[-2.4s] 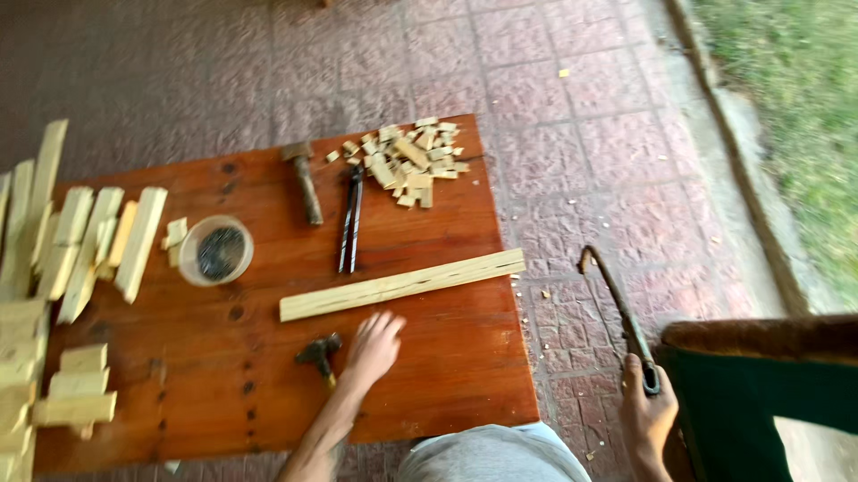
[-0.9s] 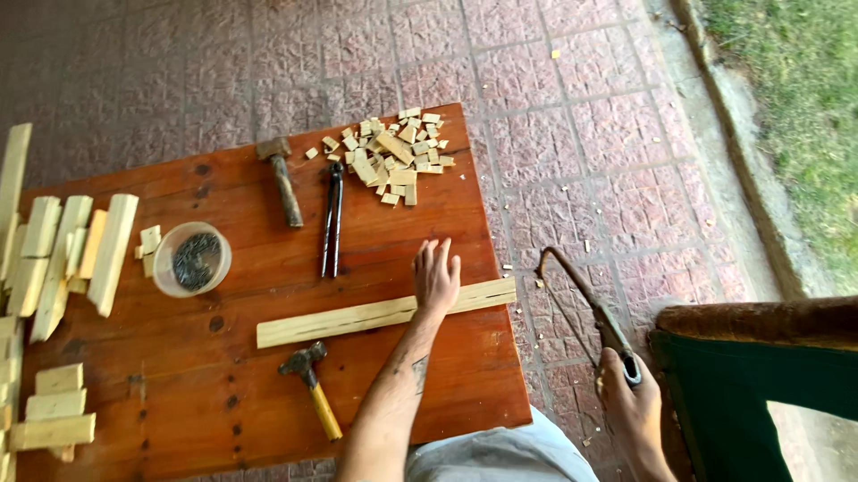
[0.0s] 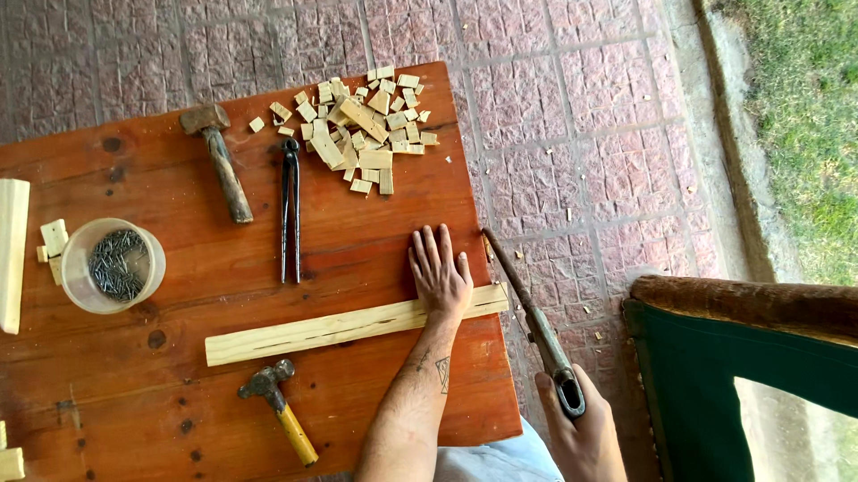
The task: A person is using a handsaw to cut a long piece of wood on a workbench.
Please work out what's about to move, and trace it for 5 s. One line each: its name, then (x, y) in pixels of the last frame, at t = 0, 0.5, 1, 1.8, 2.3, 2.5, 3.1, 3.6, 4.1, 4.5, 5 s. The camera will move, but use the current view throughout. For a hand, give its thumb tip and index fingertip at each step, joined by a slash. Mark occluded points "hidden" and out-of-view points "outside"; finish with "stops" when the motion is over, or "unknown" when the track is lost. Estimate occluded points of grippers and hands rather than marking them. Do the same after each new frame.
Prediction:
metal-frame hacksaw: (535, 319) (499, 246) (505, 254) (504, 247) (500, 251) (500, 252) (547, 229) (617, 317) (601, 298) (593, 302) (604, 304)
yellow-handled hammer: (283, 408) (283, 408) (283, 408) (273, 404) (257, 374) (253, 369) (259, 370) stops
wooden-handled club hammer: (221, 161) (221, 161) (221, 161) (221, 161) (221, 161) (221, 161) (224, 165) (219, 151) (338, 349) (350, 350) (346, 347)
left hand: (463, 254)/(441, 226) (461, 256)/(441, 228) (459, 254)/(441, 228) (284, 391)/(243, 407) (268, 365)/(257, 378) (265, 359)/(245, 363) (260, 224)/(257, 217) (241, 179)/(242, 186) (357, 392)/(343, 403) (367, 385)/(348, 398) (360, 345)/(339, 349)
right hand: (541, 377)/(558, 407) (502, 279)/(500, 300) (511, 283)/(511, 305) (506, 284)/(503, 297) (505, 284)/(505, 303) (503, 286)/(506, 305) (546, 282)/(537, 302) (612, 378)/(600, 387) (604, 361)/(598, 385) (595, 363)/(594, 387) (606, 365)/(603, 392)

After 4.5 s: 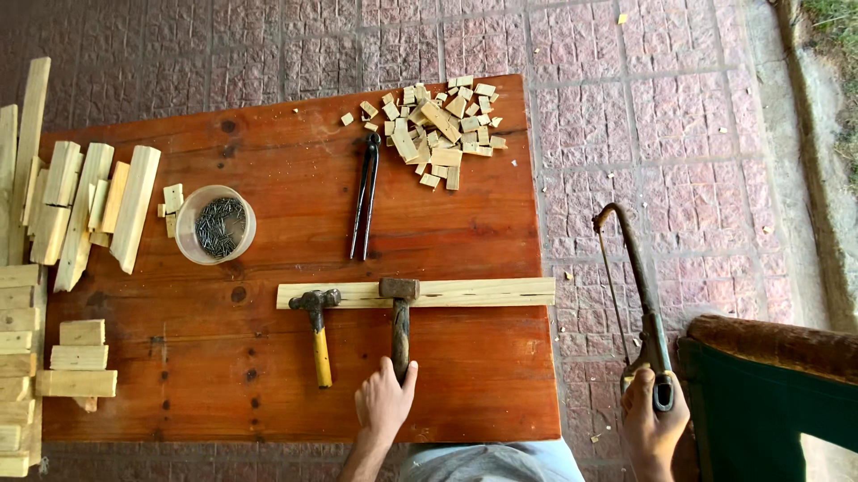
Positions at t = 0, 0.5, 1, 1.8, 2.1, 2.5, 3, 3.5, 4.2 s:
metal-frame hacksaw: (649, 308) (660, 311) (654, 314) (646, 299) (631, 294) (601, 280) (585, 289) (558, 232) (554, 235)
left hand: (413, 363)/(393, 373) (410, 325)/(391, 327) (504, 275)/(500, 261) (551, 287)/(534, 271) (532, 247)/(514, 229) (527, 246)/(516, 225) (527, 247)/(515, 224) (524, 243)/(515, 222) (523, 240)/(516, 220)
right hand: (645, 368)/(642, 394) (657, 371)/(651, 399) (648, 369)/(640, 394) (643, 358)/(633, 375) (628, 351)/(618, 365) (602, 336)/(596, 352) (582, 338)/(594, 371) (551, 247)/(553, 271) (544, 263)/(546, 284)

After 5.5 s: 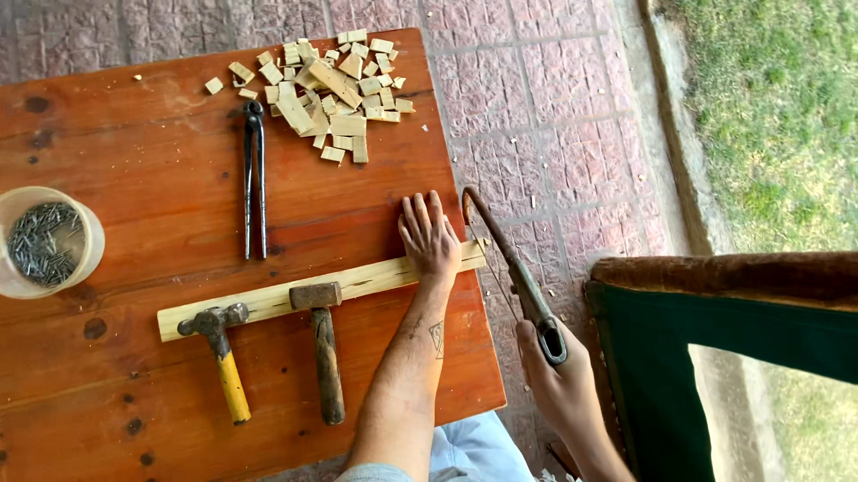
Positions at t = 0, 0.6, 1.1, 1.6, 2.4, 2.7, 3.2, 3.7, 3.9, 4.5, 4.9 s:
metal-frame hacksaw: (520, 274) (475, 201) (515, 245) (479, 207) (481, 207) (480, 213) (499, 276) (486, 206) (492, 215) (502, 247) (487, 220)
right hand: (520, 325)/(530, 357) (471, 211)/(479, 236) (515, 289)/(515, 317) (476, 237)/(480, 260) (476, 234)/(478, 253) (479, 250)/(485, 269) (496, 336)/(502, 363) (487, 234)/(491, 252) (489, 250)/(485, 260) (502, 293)/(510, 311) (488, 253)/(489, 266)

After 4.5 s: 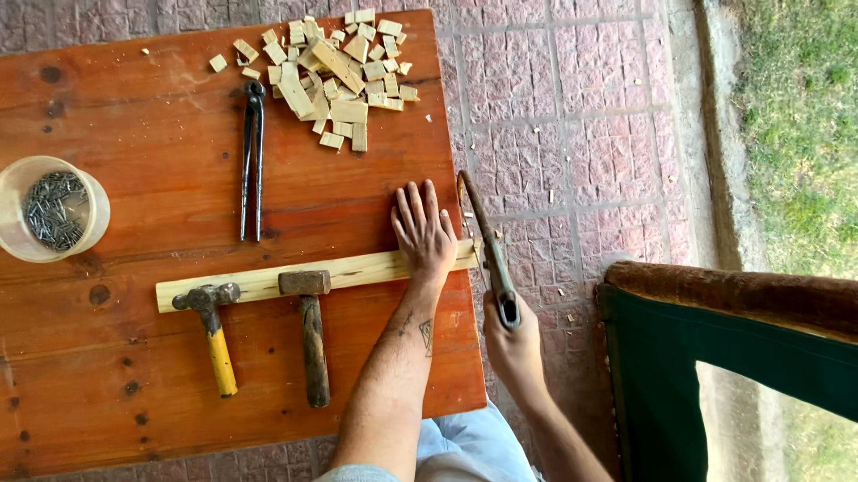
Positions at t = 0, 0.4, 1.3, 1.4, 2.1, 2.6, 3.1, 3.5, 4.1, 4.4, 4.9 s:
metal-frame hacksaw: (492, 250) (483, 219) (486, 217) (480, 209) (508, 284) (482, 209) (478, 210) (510, 258) (492, 259) (487, 241) (518, 286)
right hand: (487, 298)/(493, 317) (480, 254)/(480, 267) (481, 258)/(480, 273) (479, 243)/(476, 253) (502, 333)/(505, 360) (484, 235)/(482, 251) (475, 242)/(476, 252) (504, 299)/(514, 329) (483, 302)/(498, 332) (472, 274)/(492, 304) (515, 343)/(523, 373)

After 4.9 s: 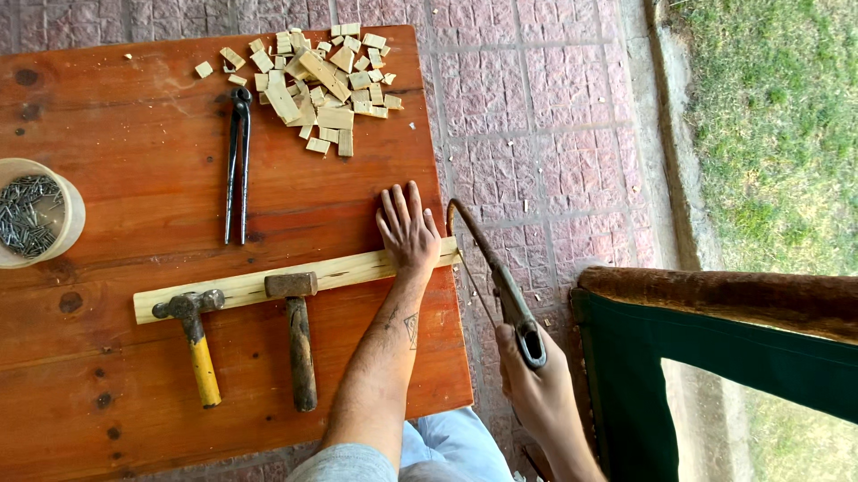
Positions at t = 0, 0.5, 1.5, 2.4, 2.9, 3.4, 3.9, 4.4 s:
metal-frame hacksaw: (501, 278) (481, 251) (478, 244) (467, 226) (491, 270) (470, 237) (468, 262) (537, 286)
right hand: (501, 332)/(508, 362) (473, 293)/(478, 311) (475, 283)/(474, 298) (464, 266)/(462, 278) (486, 321)/(502, 342) (469, 274)/(468, 288) (468, 299)/(473, 316) (530, 336)/(530, 349)

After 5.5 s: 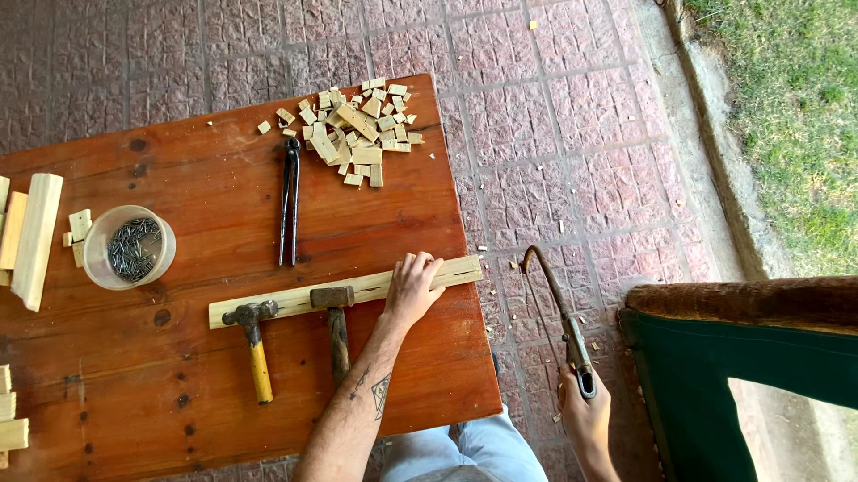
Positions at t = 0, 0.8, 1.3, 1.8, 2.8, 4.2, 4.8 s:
metal-frame hacksaw: (564, 319) (563, 314) (525, 270) (495, 261) (470, 220) (493, 269) (474, 229)
left hand: (442, 287)/(438, 257) (444, 224)/(435, 214) (447, 223)/(422, 205) stops
right hand: (563, 369)/(564, 385) (561, 365)/(562, 383) (526, 324)/(529, 346) (500, 313)/(506, 331) (475, 250)/(473, 257) (494, 318)/(498, 335) (473, 252)/(475, 262)

